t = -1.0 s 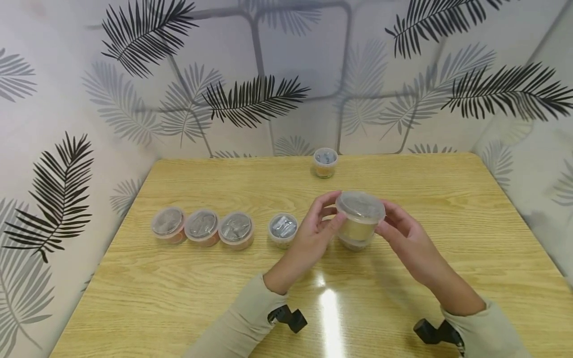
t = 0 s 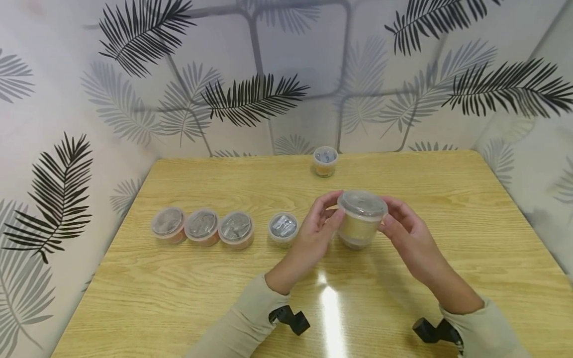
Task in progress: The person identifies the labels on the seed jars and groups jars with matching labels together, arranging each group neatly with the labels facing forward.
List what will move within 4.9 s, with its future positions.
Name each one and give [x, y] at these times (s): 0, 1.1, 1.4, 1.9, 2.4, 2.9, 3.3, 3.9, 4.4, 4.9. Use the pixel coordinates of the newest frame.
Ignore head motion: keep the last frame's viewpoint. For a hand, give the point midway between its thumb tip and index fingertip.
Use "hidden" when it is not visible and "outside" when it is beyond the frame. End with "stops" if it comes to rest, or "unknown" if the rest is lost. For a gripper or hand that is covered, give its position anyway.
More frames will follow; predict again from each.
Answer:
wide clear-lidded seed jar with pale yellow label: [361, 216] [371, 220] [379, 221] [394, 221] [402, 222] [400, 224] [400, 226] [398, 228] [398, 236] [398, 236]
left hand: [340, 200] [349, 204] [360, 209] [376, 212] [387, 212] [388, 213] [389, 216] [386, 215] [365, 188] [314, 145]
right hand: [374, 206] [383, 209] [385, 211] [397, 213] [403, 214] [401, 214] [401, 217] [398, 220] [397, 187] [354, 137]

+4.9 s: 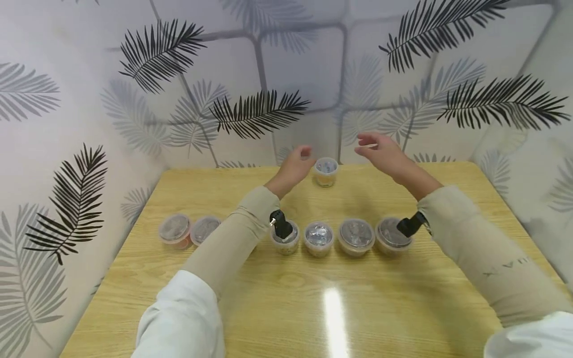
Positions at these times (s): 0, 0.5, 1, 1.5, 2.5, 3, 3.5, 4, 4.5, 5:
small clear-lidded seed jar with orange label: [326, 172] [326, 172] [325, 172] [325, 167] [330, 165] [335, 171] [334, 173] [341, 179] [345, 179] [346, 184]
left hand: [314, 154] [314, 162] [323, 170] [317, 163] [322, 154] [327, 159] [324, 163] [333, 166] [334, 166] [338, 170]
right hand: [352, 146] [334, 158] [328, 167] [328, 164] [339, 156] [340, 160] [342, 161] [345, 166] [351, 165] [351, 170]

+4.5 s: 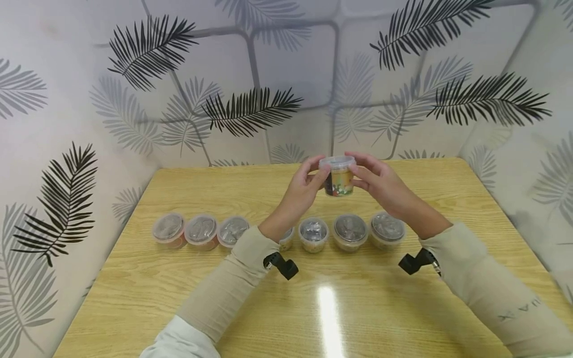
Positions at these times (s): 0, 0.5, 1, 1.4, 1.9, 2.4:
small clear-lidded seed jar with orange label: [338, 175] [339, 180] [346, 181] [357, 186] [403, 197] [429, 213]
left hand: [327, 163] [331, 167] [334, 170] [349, 175] [391, 187] [417, 201]
right hand: [344, 162] [344, 166] [354, 169] [364, 175] [407, 188] [431, 201]

